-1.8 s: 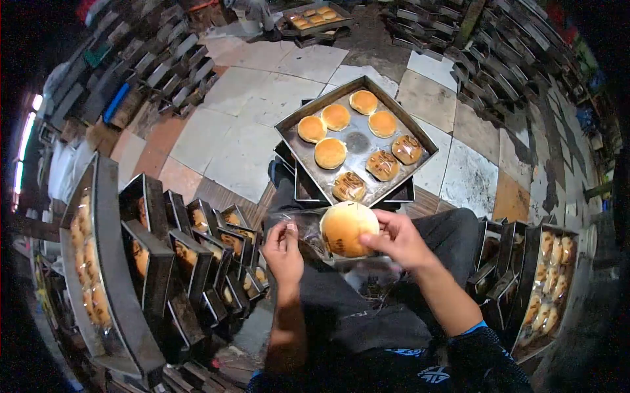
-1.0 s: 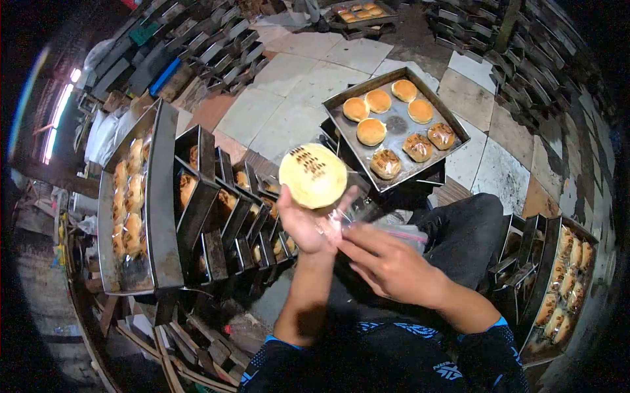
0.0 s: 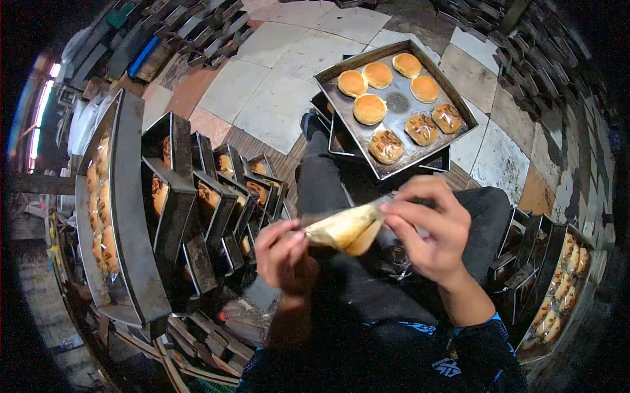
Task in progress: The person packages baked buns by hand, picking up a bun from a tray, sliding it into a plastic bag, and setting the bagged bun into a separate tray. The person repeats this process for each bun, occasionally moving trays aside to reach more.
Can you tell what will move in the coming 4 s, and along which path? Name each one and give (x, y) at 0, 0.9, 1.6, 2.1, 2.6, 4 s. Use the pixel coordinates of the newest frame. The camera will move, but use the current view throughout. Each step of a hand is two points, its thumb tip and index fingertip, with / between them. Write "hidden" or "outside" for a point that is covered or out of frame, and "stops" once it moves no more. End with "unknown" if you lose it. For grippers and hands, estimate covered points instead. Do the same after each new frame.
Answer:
round golden bun: (345, 230) (337, 239) (402, 95) stops
round golden bun: (369, 108) (369, 108) (369, 108) (369, 108) (369, 108) (351, 262)
clear printed plastic bag: (345, 228) (337, 239) (402, 95) stops
clear printed plastic bag: hidden hidden hidden (405, 227) (327, 165) (268, 245)
left hand: (308, 231)/(301, 226) (305, 256)/(297, 254) (375, 200)/(372, 194) (402, 228)/(394, 216) (293, 174)/(294, 173) (274, 340)/(274, 201)
right hand: (386, 215)/(388, 205) (369, 224)/(371, 231) (415, 109)/(419, 112) (434, 209)/(433, 205) (402, 148)/(410, 137) (397, 303)/(379, 297)

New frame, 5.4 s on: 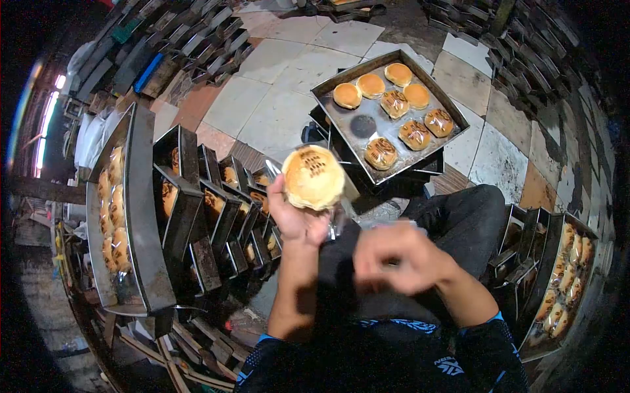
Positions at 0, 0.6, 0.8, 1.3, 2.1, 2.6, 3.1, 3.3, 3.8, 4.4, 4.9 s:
round golden bun: (313, 177) (353, 222) (357, 228) (319, 206) (335, 245) (348, 176) (366, 117) stops
clear printed plastic bag: (311, 185) (355, 213) (358, 222) (321, 208) (335, 245) (348, 176) (366, 117) stops
clear printed plastic bag: hidden hidden hidden hidden hidden hidden hidden hidden (401, 219) (334, 178) (339, 162)
left hand: (286, 175)/(315, 155) (316, 210)/(338, 196) (326, 223)/(319, 201) (289, 219)/(288, 213) (302, 258)/(300, 262) (276, 196)/(282, 197) (390, 230)/(389, 228) (401, 229)/(387, 213) (405, 220)/(396, 210) (301, 163)/(302, 167) (304, 157)/(308, 158)
right hand: (358, 280)/(361, 274) (371, 219)/(375, 210) (383, 198)/(382, 195) (351, 205)/(351, 198) (361, 229)/(367, 241) (351, 157)/(355, 152) (397, 225)/(396, 219) (417, 218)/(415, 213) (419, 212)/(417, 207) (408, 93)/(415, 97) (435, 82)/(424, 86)

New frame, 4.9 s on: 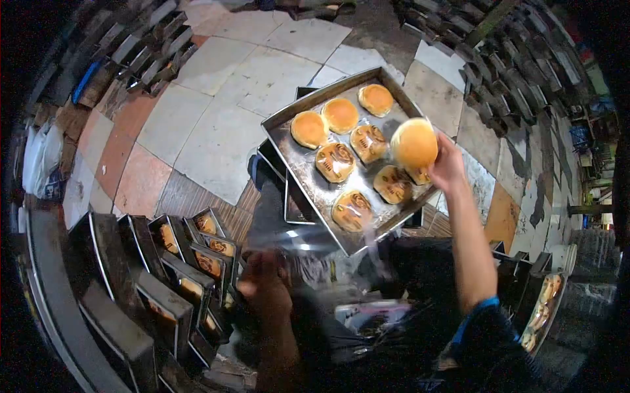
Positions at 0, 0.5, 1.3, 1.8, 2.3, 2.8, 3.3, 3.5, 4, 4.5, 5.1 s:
round golden bun: (414, 143) (352, 368) (290, 338) (348, 376) (294, 313) (298, 329) (357, 196) (403, 142) stops
round golden bun: (375, 99) (375, 99) (375, 99) (375, 99) (375, 99) (375, 99) (375, 99) (375, 99) (375, 99) (375, 99) (381, 118)
square metal baking tray: (358, 157) (358, 157) (358, 157) (358, 157) (358, 157) (358, 157) (358, 157) (358, 157) (358, 157) (359, 164) (361, 176)
clear printed plastic bag: (310, 251) (296, 321) (288, 326) (343, 364) (297, 314) (298, 328) (357, 196) (403, 142) stops
clear printed plastic bag: hidden hidden hidden hidden hidden hidden hidden hidden (404, 311) (300, 287) (323, 302)
left hand: (264, 256)/(269, 252) outside/(313, 334) (256, 375)/(309, 340) (312, 390)/(303, 378) (277, 335)/(271, 334) (268, 364)/(269, 362) (294, 311)/(292, 301) (371, 303)/(362, 288) (375, 317)/(369, 308) (242, 293)/(248, 290) (243, 282)/(254, 277)
right hand: (438, 135)/(422, 134) (379, 392)/outside outside (389, 386)/(391, 380) (314, 321)/(320, 317) (341, 322)/(346, 324) (373, 189)/(372, 190) (423, 164)/(418, 167) (445, 303)/(443, 298) (363, 275)/(370, 255) (374, 102)/(380, 102)

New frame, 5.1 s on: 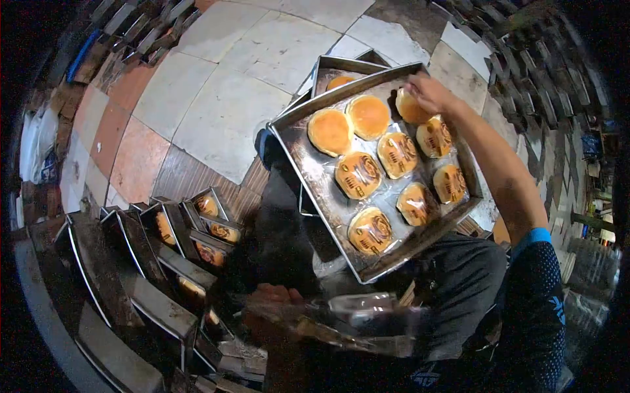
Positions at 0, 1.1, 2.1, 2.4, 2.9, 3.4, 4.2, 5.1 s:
round golden bun: (413, 105) outside (360, 360) (326, 356) (298, 282) (297, 329) (409, 96) (409, 96)
clear printed plastic bag: (340, 322) (290, 317) (344, 315) (317, 324) (298, 264) (295, 320) (409, 96) (409, 96)
left hand: (251, 298)/(264, 294) outside outside/(330, 383) outside (261, 351)/(263, 350) (268, 382)/(267, 377) (385, 327)/(384, 320) (263, 298)/(266, 295)
right hand: (408, 87)/(414, 87) outside outside outside (332, 328)/(338, 328) (351, 367)/(354, 361) (417, 280)/(413, 274) (380, 117)/(384, 123)

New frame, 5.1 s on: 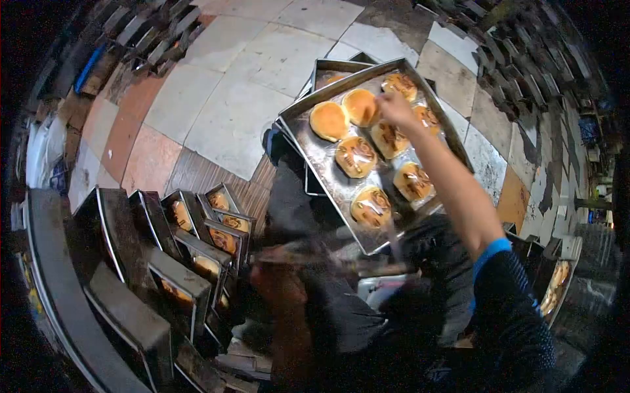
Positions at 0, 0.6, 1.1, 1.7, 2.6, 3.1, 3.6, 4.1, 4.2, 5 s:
round golden bun: (360, 107) (409, 107) (425, 315) (393, 379) (342, 296) (379, 335) (322, 299) (320, 270) (323, 288) (363, 139)
clear printed plastic bag: (325, 257) (329, 243) (344, 279) (351, 352) (335, 286) (370, 321) (320, 300) (319, 267) (323, 286) (363, 139)
left hand: (278, 254)/(280, 254) (285, 243)/(290, 244) (349, 310)/(339, 293) outside (318, 336)/(353, 300) (348, 344)/(341, 318) (292, 346)/(295, 342) (276, 302)/(277, 303) (286, 322)/(286, 322) (308, 294)/(306, 288)
right hand: (373, 101)/(377, 108) (434, 102)/(423, 100) (448, 348)/(445, 312) outside outside (422, 344)/(428, 341) (377, 315)/(377, 312) (361, 264)/(364, 271) (367, 286)/(366, 296) (386, 134)/(382, 138)

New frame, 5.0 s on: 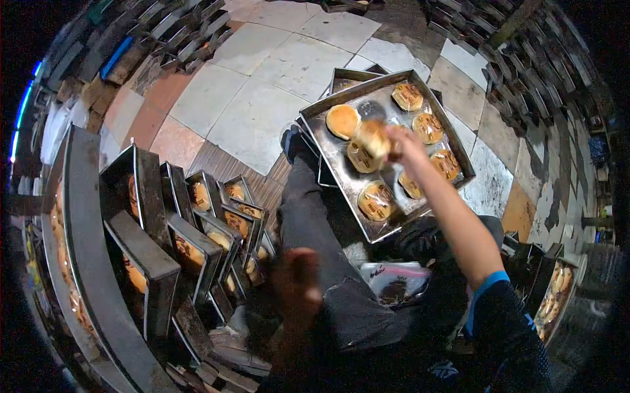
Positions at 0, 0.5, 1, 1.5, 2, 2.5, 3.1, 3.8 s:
round golden bun: (373, 139) (384, 106) stops
round golden bun: (343, 121) (343, 121) (343, 121) (344, 123) (417, 266) (389, 275) (392, 265) (411, 325)
clear printed plastic bag: (373, 139) (384, 106) stops
clear printed plastic bag: hidden (409, 285) (327, 221) (336, 233) (382, 264) (390, 285) (420, 290) (414, 326)
left hand: (313, 258)/(312, 255) (407, 276)/(397, 273) (296, 228)/(299, 227) (283, 230)/(288, 226) (354, 251)/(351, 220) (354, 298)/(397, 247) (381, 278)/(386, 232) (385, 333)/(389, 301)
right hand: (391, 131)/(389, 136) (422, 272)/(422, 270) (404, 183)/(398, 185) (348, 105)/(350, 110) (431, 288)/(435, 258) (400, 361)/(392, 352) (418, 366)/(420, 352) (437, 322)/(436, 311)

